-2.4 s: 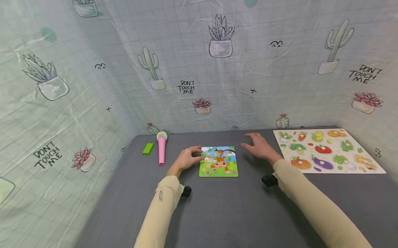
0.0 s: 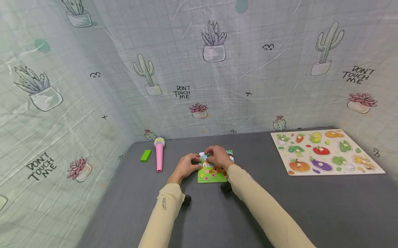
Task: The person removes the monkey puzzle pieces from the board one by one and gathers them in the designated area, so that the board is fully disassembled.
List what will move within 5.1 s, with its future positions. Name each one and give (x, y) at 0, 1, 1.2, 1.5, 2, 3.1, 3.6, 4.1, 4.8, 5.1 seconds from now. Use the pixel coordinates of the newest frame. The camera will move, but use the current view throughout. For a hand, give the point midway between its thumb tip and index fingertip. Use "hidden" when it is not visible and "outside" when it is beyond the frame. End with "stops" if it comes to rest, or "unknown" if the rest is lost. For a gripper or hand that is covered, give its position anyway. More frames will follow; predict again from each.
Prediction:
sky and leaves corner puzzle piece: (204, 157) (241, 142) (242, 144) (240, 147) stops
right hand: (204, 157) (242, 141) (244, 144) (242, 146) (242, 148) (238, 148) (224, 150) (209, 158) stops

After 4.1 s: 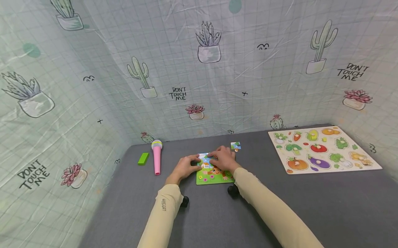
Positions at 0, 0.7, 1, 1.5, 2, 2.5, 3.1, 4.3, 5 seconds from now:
branch and monkey tail puzzle piece: hidden hidden hidden (214, 157) (215, 157) (219, 155) (229, 148) (246, 146) (245, 145)
right hand: (208, 159) (207, 160) (209, 158) (212, 160) (214, 157) (219, 155) (231, 148) (250, 146) (249, 146)

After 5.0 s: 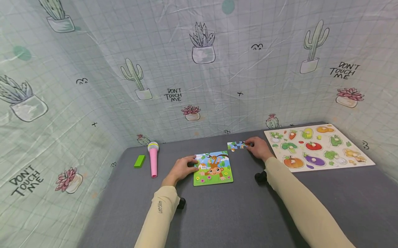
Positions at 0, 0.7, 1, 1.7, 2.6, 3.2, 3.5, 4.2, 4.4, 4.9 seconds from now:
branch tip corner puzzle piece: (222, 156) (222, 156) (222, 156) (222, 156) (221, 157) (221, 156) (222, 156) (226, 151) (229, 152) (243, 147)
right hand: (245, 145) (244, 144) (235, 143) (218, 158) (217, 162) (217, 161) (217, 161) (222, 154) (225, 154) (241, 147)

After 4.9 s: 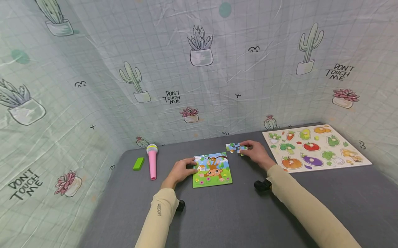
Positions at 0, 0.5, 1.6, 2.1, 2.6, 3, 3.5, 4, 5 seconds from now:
branch tip corner puzzle piece: (241, 149) (259, 144) stops
right hand: (240, 149) (258, 143) (258, 143) (258, 144) (257, 146) (257, 145) (241, 144) (206, 162) (202, 170)

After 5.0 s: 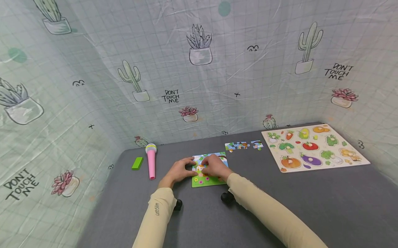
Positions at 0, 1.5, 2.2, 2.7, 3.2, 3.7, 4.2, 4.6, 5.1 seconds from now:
puzzle piece with little house: (200, 168) (202, 165) (226, 156) (239, 153) (237, 156) stops
right hand: (201, 170) (200, 166) (224, 155) (237, 153) (235, 155) stops

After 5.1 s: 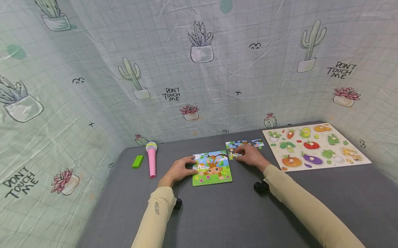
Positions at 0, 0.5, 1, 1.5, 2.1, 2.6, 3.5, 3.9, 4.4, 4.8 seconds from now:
right hand: (234, 156) (219, 154) (211, 162) (210, 165) (209, 168) stops

